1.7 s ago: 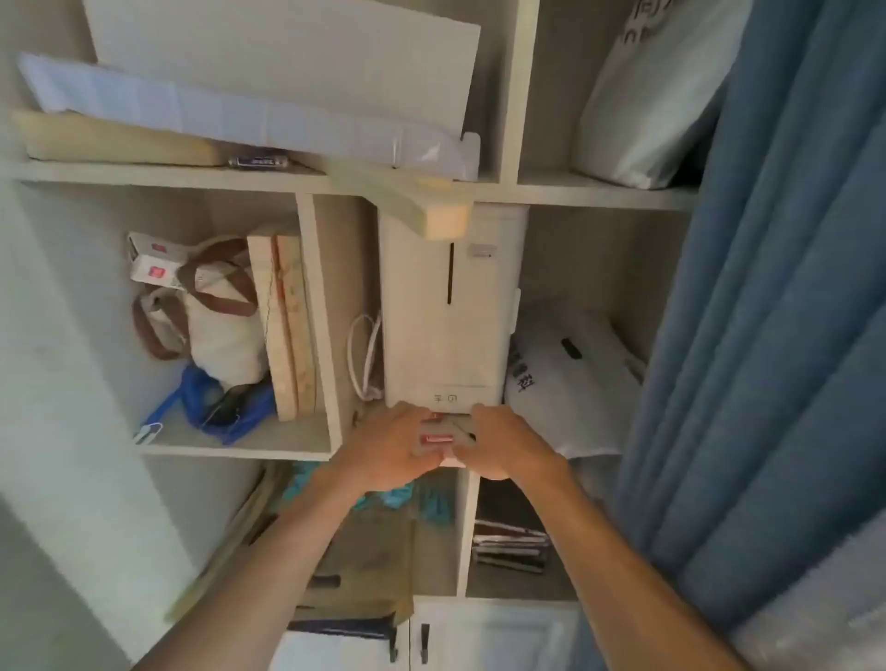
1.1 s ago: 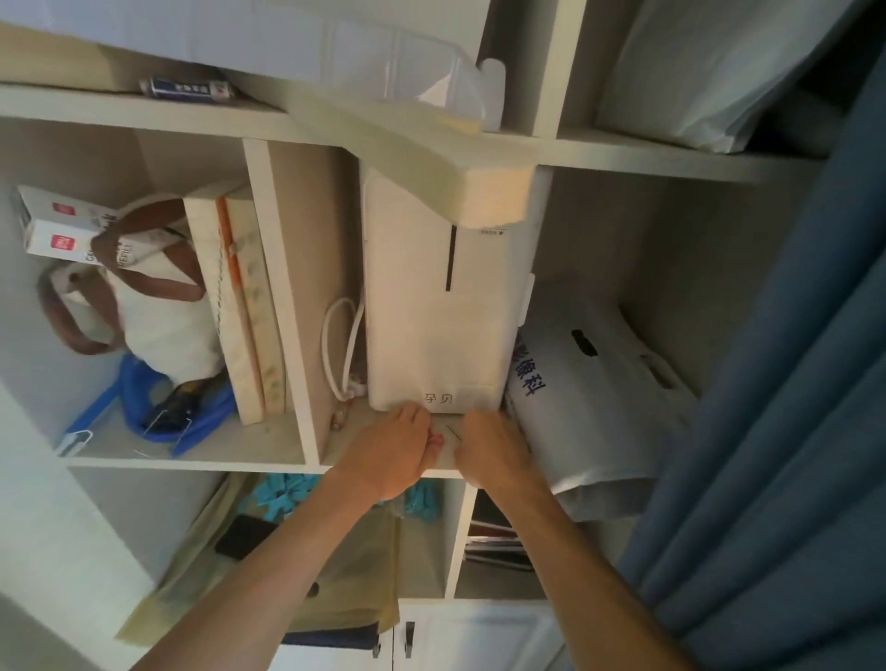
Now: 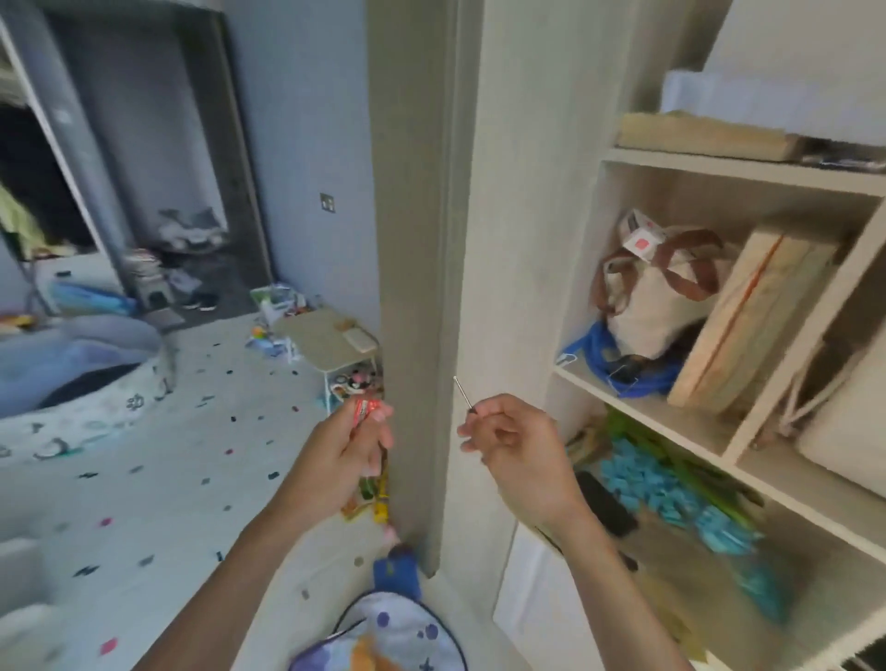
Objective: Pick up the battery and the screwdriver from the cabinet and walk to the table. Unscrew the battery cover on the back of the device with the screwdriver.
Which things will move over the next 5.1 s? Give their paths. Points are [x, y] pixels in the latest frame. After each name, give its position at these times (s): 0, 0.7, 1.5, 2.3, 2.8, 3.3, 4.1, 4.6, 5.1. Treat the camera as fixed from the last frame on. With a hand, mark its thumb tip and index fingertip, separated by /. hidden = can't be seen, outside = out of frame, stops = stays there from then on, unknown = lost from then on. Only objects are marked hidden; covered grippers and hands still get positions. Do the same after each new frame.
small black-handled screwdriver: [471, 403] outside [30, 252] [161, 196] [264, 200] [311, 225] [340, 325] [339, 333] [355, 336]
red AA battery: [365, 405] outside outside [135, 193] [253, 192] [287, 252] [329, 326] [330, 336] [329, 333]
red AA battery: [372, 410] outside outside hidden hidden hidden [328, 327] stops
left hand: [381, 408]/[392, 422] outside outside [138, 191]/[138, 196] [253, 192]/[253, 195] [301, 210]/[305, 221] [327, 326]/[331, 328] [327, 337]/[332, 337] [327, 334]/[332, 336]
right hand: [478, 422]/[470, 424] [6, 371]/outside [35, 253]/[36, 258] [165, 198]/[162, 199] [264, 203]/[263, 204] [311, 227]/[309, 227] [340, 327]/[339, 327] [338, 335]/[337, 336] [356, 337]/[354, 337]

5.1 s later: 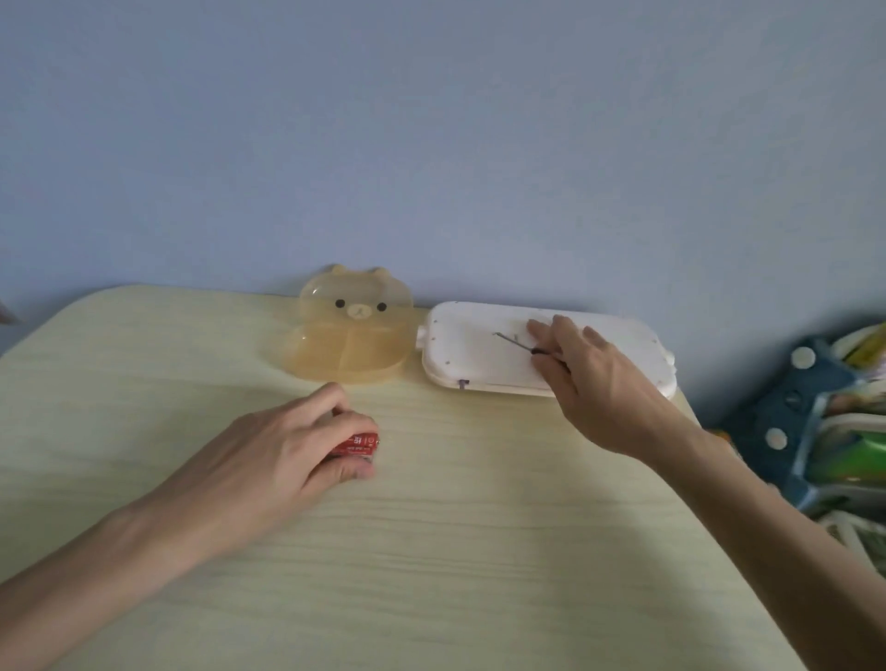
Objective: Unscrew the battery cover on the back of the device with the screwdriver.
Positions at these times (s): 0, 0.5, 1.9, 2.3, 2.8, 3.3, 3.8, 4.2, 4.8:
small black-handled screwdriver: [534, 350] [559, 475] [561, 437] [561, 430] [543, 432] [537, 430] [541, 430] [542, 437] [544, 437]
white plastic toy device: [545, 351] [566, 449] [554, 472] stops
left hand: [378, 463]/[379, 443] [372, 478]/[379, 446] [447, 555]/[464, 386] stops
right hand: [543, 354]/[551, 362] [569, 475]/[560, 452] [585, 424]/[579, 429] [587, 417]/[580, 422] [562, 411]/[561, 414] [539, 391]/[552, 404] [542, 392]/[561, 399] [537, 394]/[557, 413] [560, 412]/[572, 416]

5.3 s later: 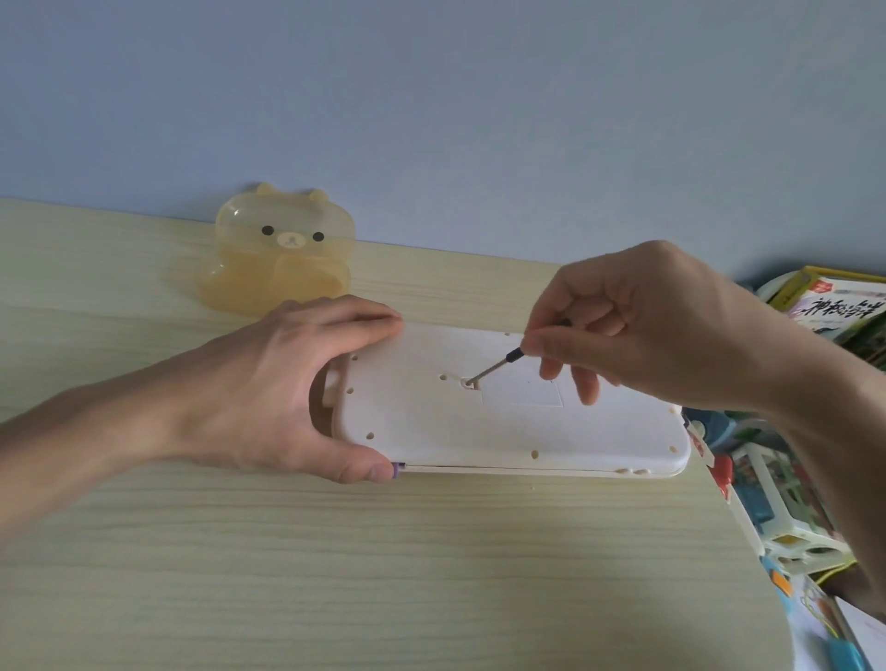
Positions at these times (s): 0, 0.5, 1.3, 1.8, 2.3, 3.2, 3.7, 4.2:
small black-handled screwdriver: [515, 354] [521, 291] [483, 316] stops
white battery cover: [518, 389] [518, 389] [518, 389] [506, 384] [513, 387] [513, 387] [501, 385] [526, 362]
right hand: [528, 336]/[542, 349] [530, 285]/[543, 296] [489, 368]/[474, 359] [472, 397]/[466, 393] [485, 403]/[463, 393] [484, 403]/[466, 387] [469, 400]/[467, 393] [520, 390]/[502, 340]

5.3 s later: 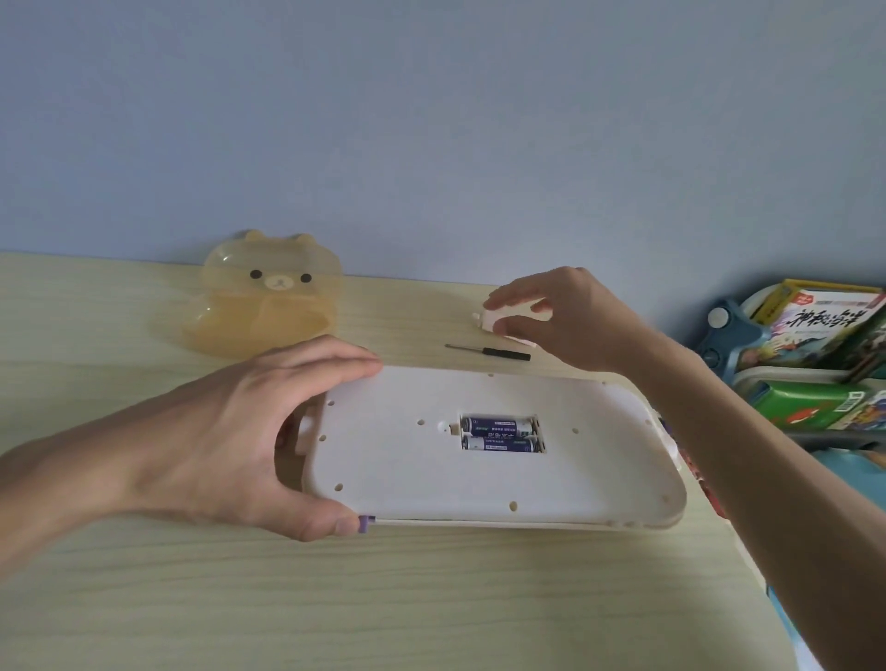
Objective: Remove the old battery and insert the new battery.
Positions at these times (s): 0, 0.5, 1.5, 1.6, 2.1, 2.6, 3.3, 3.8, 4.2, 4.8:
white plastic toy device: [489, 445] [491, 447] [488, 448] [490, 447] [490, 447] [491, 445] [461, 448] [466, 447] [472, 453] [468, 456]
dark blue AA battery: [498, 426] [504, 426] [500, 428] [502, 428] [505, 420] [469, 375] [291, 309] [284, 320] [298, 323] [298, 323]
dark blue AA battery: [501, 444] [501, 444] [501, 444] [501, 444] [501, 444] [501, 444] [501, 444] [501, 444] [501, 444] [478, 455]
left hand: [356, 551]/[394, 362] [354, 551]/[397, 363] [354, 550]/[396, 366] [353, 552]/[400, 367] [354, 548]/[392, 365] [356, 561]/[370, 370] [336, 549]/[346, 365] [332, 548]/[349, 366] [310, 556]/[357, 382] [308, 553]/[356, 380]
right hand: [497, 321]/[487, 309] [495, 432]/[474, 427] [485, 430]/[471, 435] [483, 432]/[469, 434] [487, 418]/[495, 408] [480, 389]/[473, 374] [304, 312]/[288, 309] [317, 317]/[301, 303] [463, 428]/[451, 420] [444, 480]/[456, 462]

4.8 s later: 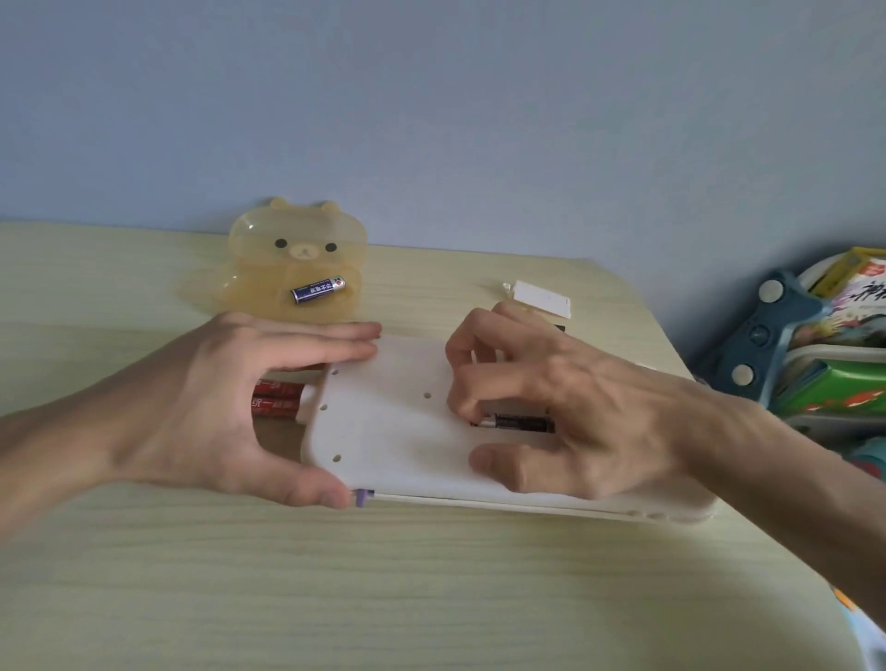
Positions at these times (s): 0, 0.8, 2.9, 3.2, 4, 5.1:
red AA battery: [277, 392] [277, 392] [267, 347] [358, 326] [522, 395] [511, 401]
dark blue AA battery: [516, 422] [498, 379] [328, 300] stops
left hand: [335, 519]/[383, 347] [339, 519]/[383, 345] [247, 331]/[273, 331] [334, 352]/[358, 320] [546, 419]/[550, 383] [310, 390]/[319, 370]
right hand: [475, 450]/[488, 433] [512, 390]/[497, 361] [609, 532]/[549, 383] [582, 527]/[508, 357] [581, 522]/[507, 364] unknown

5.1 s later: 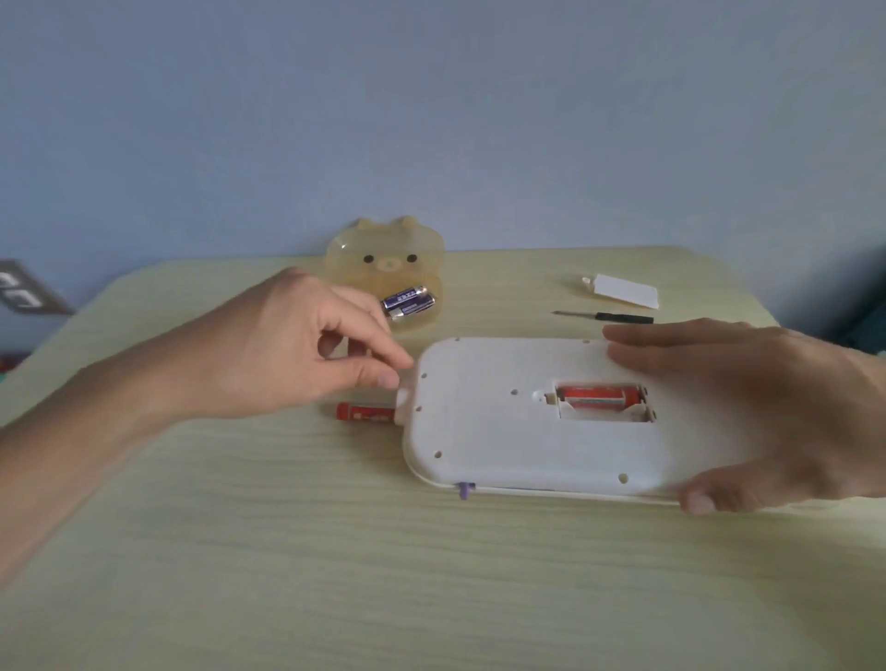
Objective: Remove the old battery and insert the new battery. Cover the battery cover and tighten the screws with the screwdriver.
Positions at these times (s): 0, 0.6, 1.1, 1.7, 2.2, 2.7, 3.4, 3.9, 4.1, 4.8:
red AA battery: [368, 412] [349, 393] [515, 353] [581, 398] [607, 408] [614, 414] [605, 412] stops
white battery cover: [623, 291] [623, 291] [623, 291] [623, 291] [623, 291] [623, 291] [619, 286] [625, 290] [622, 283] [585, 389]
left hand: [409, 387]/[414, 370] [363, 408]/[366, 396] [521, 365]/[531, 308] [613, 423]/[607, 389] [566, 421]/[577, 386] [588, 416]/[593, 419] [493, 482]/[519, 364] [477, 502]/[512, 366] [474, 516]/[512, 358] [474, 508]/[512, 362]

